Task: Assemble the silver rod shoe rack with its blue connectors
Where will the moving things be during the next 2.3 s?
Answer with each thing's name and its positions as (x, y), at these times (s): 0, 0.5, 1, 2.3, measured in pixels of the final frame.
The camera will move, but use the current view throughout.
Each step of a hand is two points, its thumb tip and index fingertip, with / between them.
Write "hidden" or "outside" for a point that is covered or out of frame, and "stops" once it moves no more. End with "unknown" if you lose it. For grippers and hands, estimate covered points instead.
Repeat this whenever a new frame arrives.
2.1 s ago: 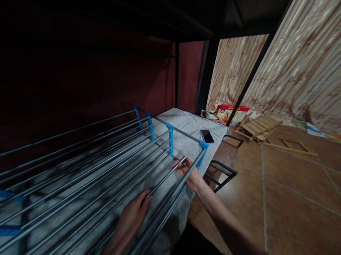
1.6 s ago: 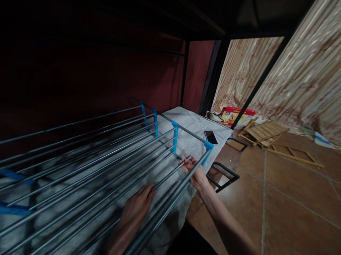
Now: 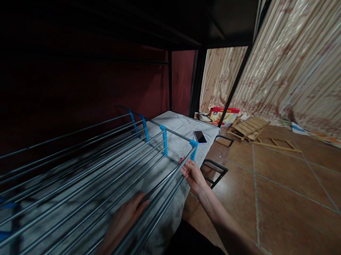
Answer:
silver metal rod: (149, 194) (155, 193) (156, 191) (156, 203)
left hand: (145, 202)/(148, 197) (145, 204)/(152, 195) (149, 202)/(153, 196) (152, 206)/(158, 200)
right hand: (184, 161)/(187, 162) (188, 161)/(190, 162) (188, 160)/(190, 161) (175, 179)/(174, 180)

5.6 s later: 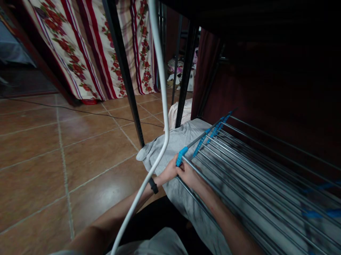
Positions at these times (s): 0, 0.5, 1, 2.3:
silver rod shoe rack with blue connectors: (253, 178) (252, 176) (252, 177) (242, 170)
left hand: (185, 166)/(186, 162) (186, 165)/(189, 167) (183, 172)/(186, 160) (186, 165)/(183, 154)

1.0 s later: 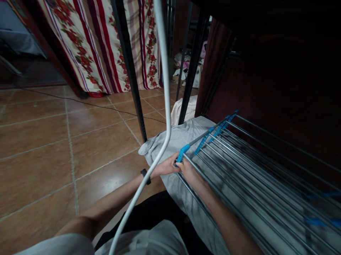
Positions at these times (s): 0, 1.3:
silver rod shoe rack with blue connectors: (254, 178) (243, 170)
left hand: (184, 169)/(187, 157) (187, 162)/(185, 151)

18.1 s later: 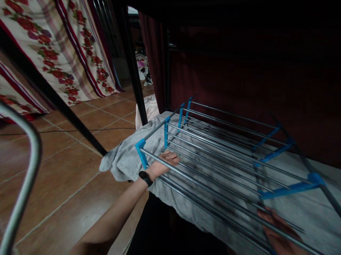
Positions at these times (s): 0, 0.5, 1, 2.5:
silver metal rod: (226, 190) (226, 189) (224, 194) (189, 201)
left hand: (177, 162)/(176, 165) (184, 166)/(183, 165) (176, 173)/(175, 170) (154, 188)/(161, 182)

